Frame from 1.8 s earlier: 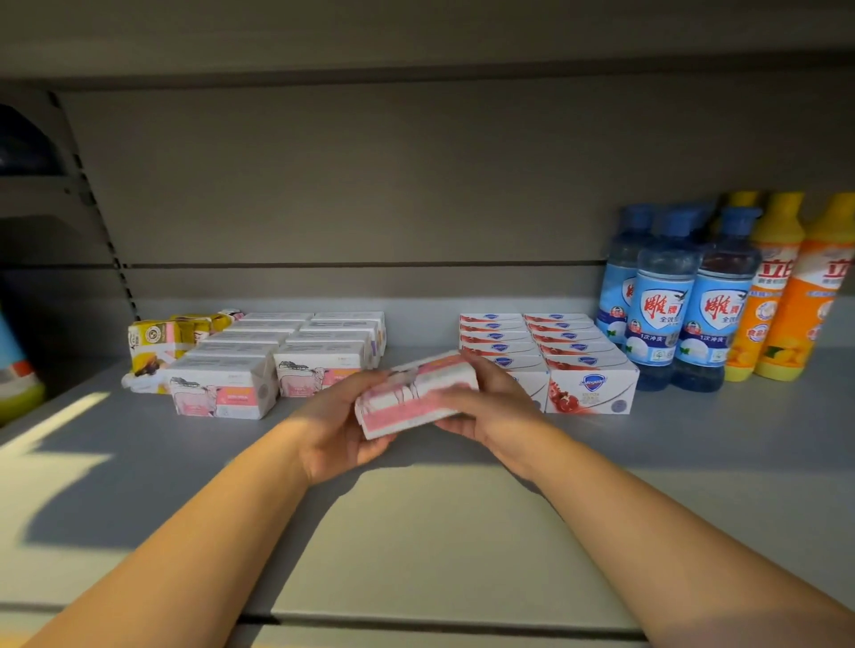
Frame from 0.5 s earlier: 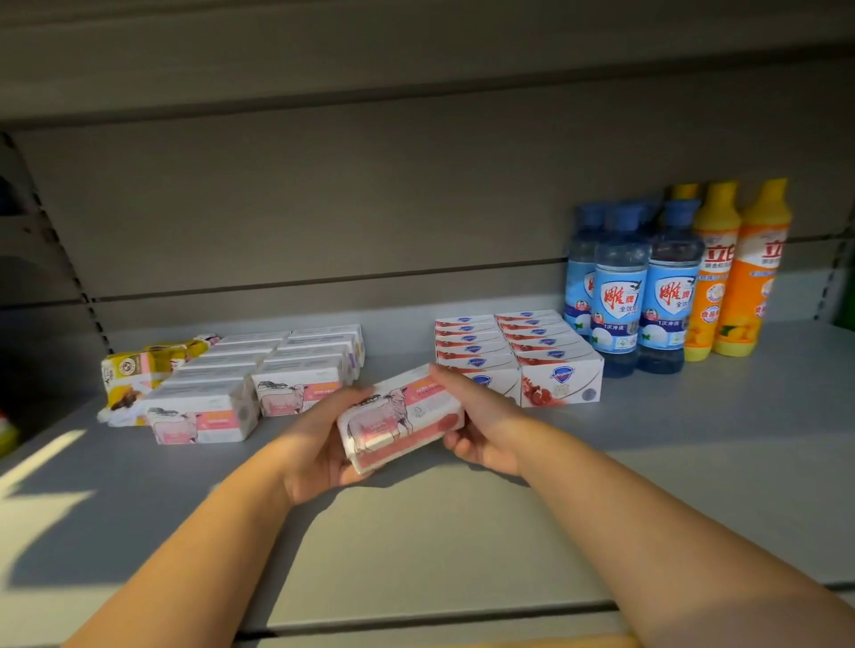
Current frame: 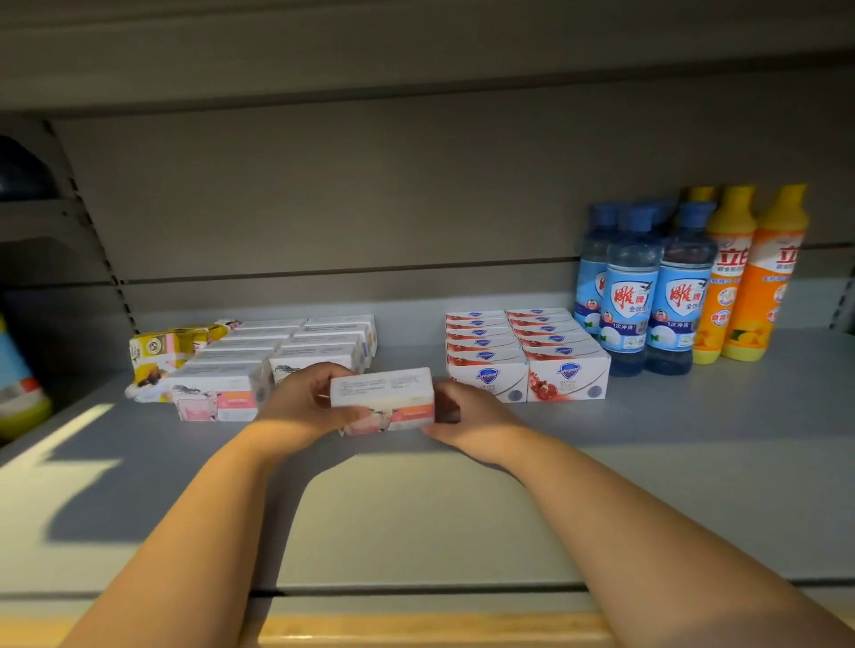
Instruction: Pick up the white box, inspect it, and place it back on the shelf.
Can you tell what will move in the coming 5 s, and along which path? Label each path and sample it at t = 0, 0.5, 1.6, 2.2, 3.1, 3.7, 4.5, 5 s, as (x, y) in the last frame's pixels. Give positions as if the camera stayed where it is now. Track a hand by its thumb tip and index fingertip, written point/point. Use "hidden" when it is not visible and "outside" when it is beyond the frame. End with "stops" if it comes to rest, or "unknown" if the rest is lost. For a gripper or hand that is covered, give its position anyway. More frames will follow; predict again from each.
white and pink soap box: (383, 401) (399, 380) (423, 331) stops
white and pink soap box: (311, 362) (311, 362) (311, 362) (308, 369) (482, 329) (512, 348) (511, 334) (551, 339)
left hand: (363, 415)/(360, 388) (387, 383)/(380, 349) (408, 337)/(400, 317) (346, 387)/(334, 340) (452, 315)/(451, 329) (473, 334)/(474, 333) (422, 291)/(448, 288) (511, 386)/(478, 300)
right hand: (420, 426)/(413, 400) (438, 437)/(436, 423) (434, 435)/(423, 411) (442, 429)/(434, 416) (492, 365)/(488, 367) (523, 338)/(513, 362) (487, 380)/(494, 341) (529, 335)/(490, 377)

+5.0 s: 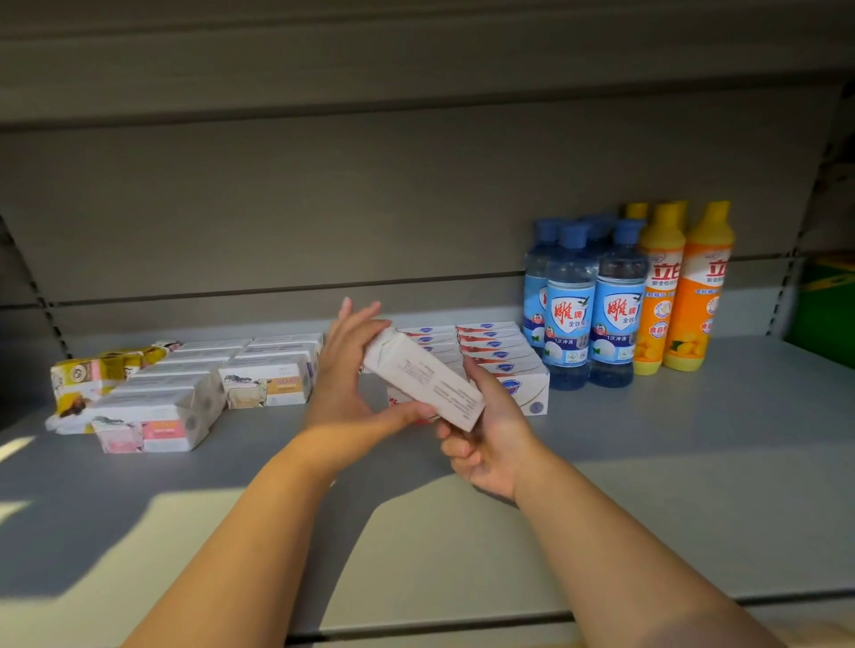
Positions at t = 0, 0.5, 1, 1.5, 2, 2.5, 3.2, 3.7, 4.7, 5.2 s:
white and pink soap box: (423, 379) (417, 369) (397, 374) (420, 384) (447, 383) (409, 387) (395, 384) (402, 367) (391, 403) (335, 441)
left hand: (433, 412)/(399, 325) (378, 342)/(404, 367) (403, 365)/(436, 401) (414, 374)/(398, 327) (411, 356)/(416, 322) (372, 332)/(417, 350) (342, 327)/(405, 359) (382, 357)/(391, 424) (378, 408)/(396, 385) (317, 453)/(326, 419)
right hand: (461, 356)/(418, 402) (400, 401)/(426, 347) (391, 414)/(428, 327) (414, 408)/(414, 374) (441, 368)/(404, 396) (425, 390)/(419, 369) (400, 405)/(438, 370) (380, 417)/(414, 341) (395, 452)/(406, 397) (391, 467)/(390, 434)

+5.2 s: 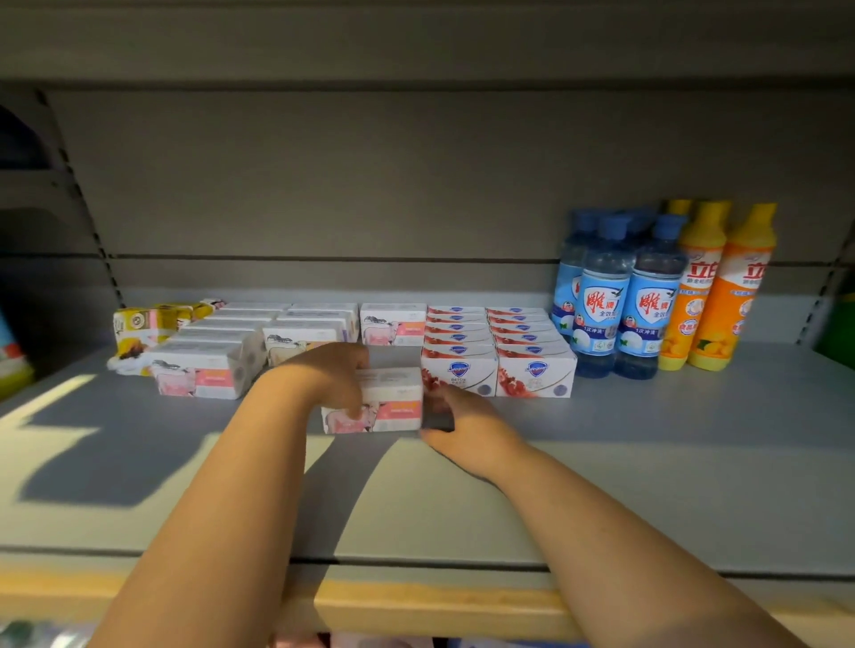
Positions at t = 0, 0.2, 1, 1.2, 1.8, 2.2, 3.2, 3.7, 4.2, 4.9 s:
white and pink soap box: (373, 401) (375, 376) (396, 331) (395, 332) (357, 314) stops
white and orange soap box: (302, 341) (302, 341) (302, 341) (302, 341) (302, 341) (303, 345) (391, 323) (388, 324) (387, 341) (351, 369)
left hand: (354, 410)/(364, 381) (367, 382)/(357, 349) (390, 334)/(387, 303) (397, 339)/(393, 302) (304, 365)/(303, 311) (327, 358)/(314, 326) (364, 354)/(377, 337) (345, 359)/(362, 292) (350, 359)/(367, 308) (343, 341)/(351, 356)
right hand: (421, 430)/(421, 401) (430, 425)/(429, 417) (418, 417)/(410, 404) (418, 418)/(417, 411) (393, 409)/(381, 407) (393, 404)/(374, 397) (386, 344)/(394, 320) (421, 343)/(408, 310) (397, 368)/(404, 327) (390, 337)/(381, 339)

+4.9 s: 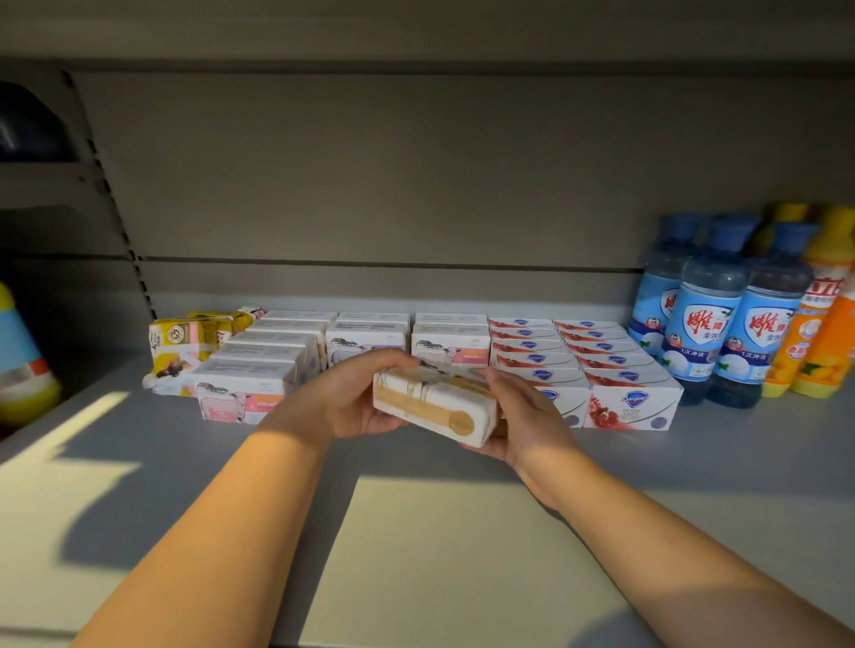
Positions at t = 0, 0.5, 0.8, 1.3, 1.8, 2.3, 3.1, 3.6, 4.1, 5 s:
white and orange soap box: (436, 405) (430, 395) (423, 392) (433, 388) (431, 403) (442, 365) (453, 362) (490, 358) stops
white and purple soap box: (366, 343) (366, 343) (366, 343) (366, 343) (366, 343) (366, 343) (366, 343) (373, 349) (434, 362) (466, 373)
left hand: (422, 369)/(428, 384) (397, 333)/(422, 421) (412, 352)/(411, 374) (419, 334)/(437, 345) (383, 342)/(408, 357) (385, 356)/(378, 348) (371, 369)/(366, 312) (358, 365)/(370, 332) (414, 335)/(422, 352) (403, 321)/(426, 310)
right hand: (479, 366)/(466, 368) (456, 371)/(454, 396) (477, 361)/(422, 407) (427, 416)/(443, 349) (438, 408)/(427, 360) (473, 366)/(455, 345) (455, 369)/(443, 319) (436, 435)/(433, 429) (452, 386)/(447, 368) (476, 350)/(460, 351)

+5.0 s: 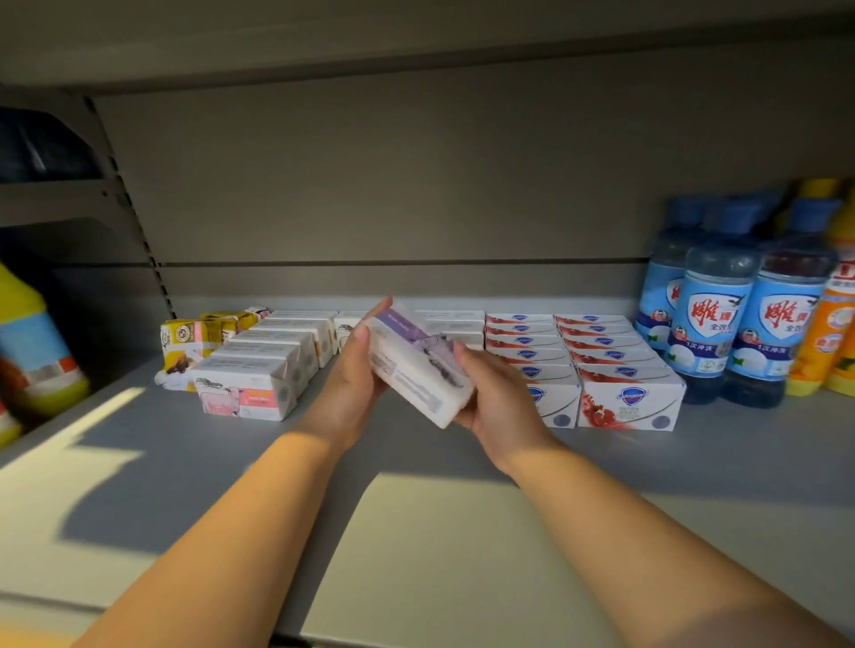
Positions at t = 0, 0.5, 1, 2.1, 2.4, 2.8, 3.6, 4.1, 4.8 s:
white and purple soap box: (418, 365) (411, 366) (451, 357) (436, 344) (410, 340) (438, 360) (410, 368) (398, 355) (429, 381)
left hand: (372, 315)/(405, 305) (387, 341)/(408, 354) (438, 377)/(431, 335) (419, 350)/(420, 353) (388, 335)/(417, 365) (427, 375)/(443, 425) (408, 347)/(446, 347) (312, 303)/(358, 350) (408, 394)/(399, 329)
right hand: (450, 344)/(433, 345) (436, 346)/(429, 357) (461, 326)/(470, 340) (444, 336)/(453, 337) (397, 398)/(438, 331) (415, 367)/(426, 354) (394, 393)/(443, 318) (407, 385)/(434, 342) (404, 402)/(414, 357)

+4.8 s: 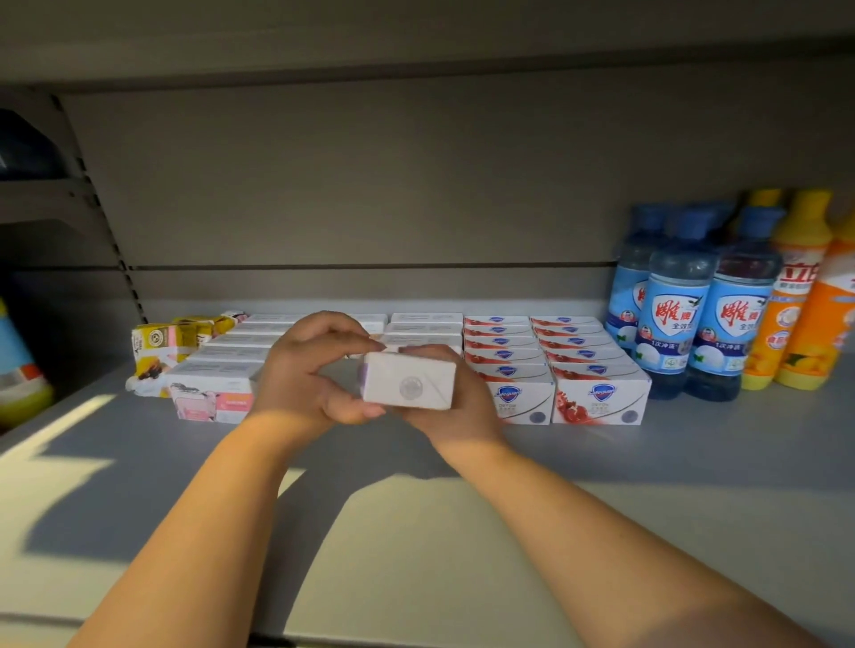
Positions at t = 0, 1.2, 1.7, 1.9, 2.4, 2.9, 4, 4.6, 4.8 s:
white and orange soap box: (367, 323) (367, 323) (367, 323) (367, 323) (350, 338) (368, 306) (439, 360) (431, 377) (460, 381)
left hand: (389, 391)/(380, 329) (353, 430)/(336, 395) (345, 418)/(341, 396) (343, 417)/(340, 400) (341, 411)/(342, 388) (336, 413)/(340, 398) (380, 327)/(415, 340) (397, 335)/(417, 316) (456, 364)/(431, 311)
right hand: (385, 402)/(395, 357) (395, 393)/(391, 345) (411, 381)/(403, 330) (390, 390)/(404, 324) (350, 351)/(364, 320) (361, 320)/(389, 304) (459, 379)/(476, 361) (458, 401)/(468, 366) (493, 353)/(497, 365)

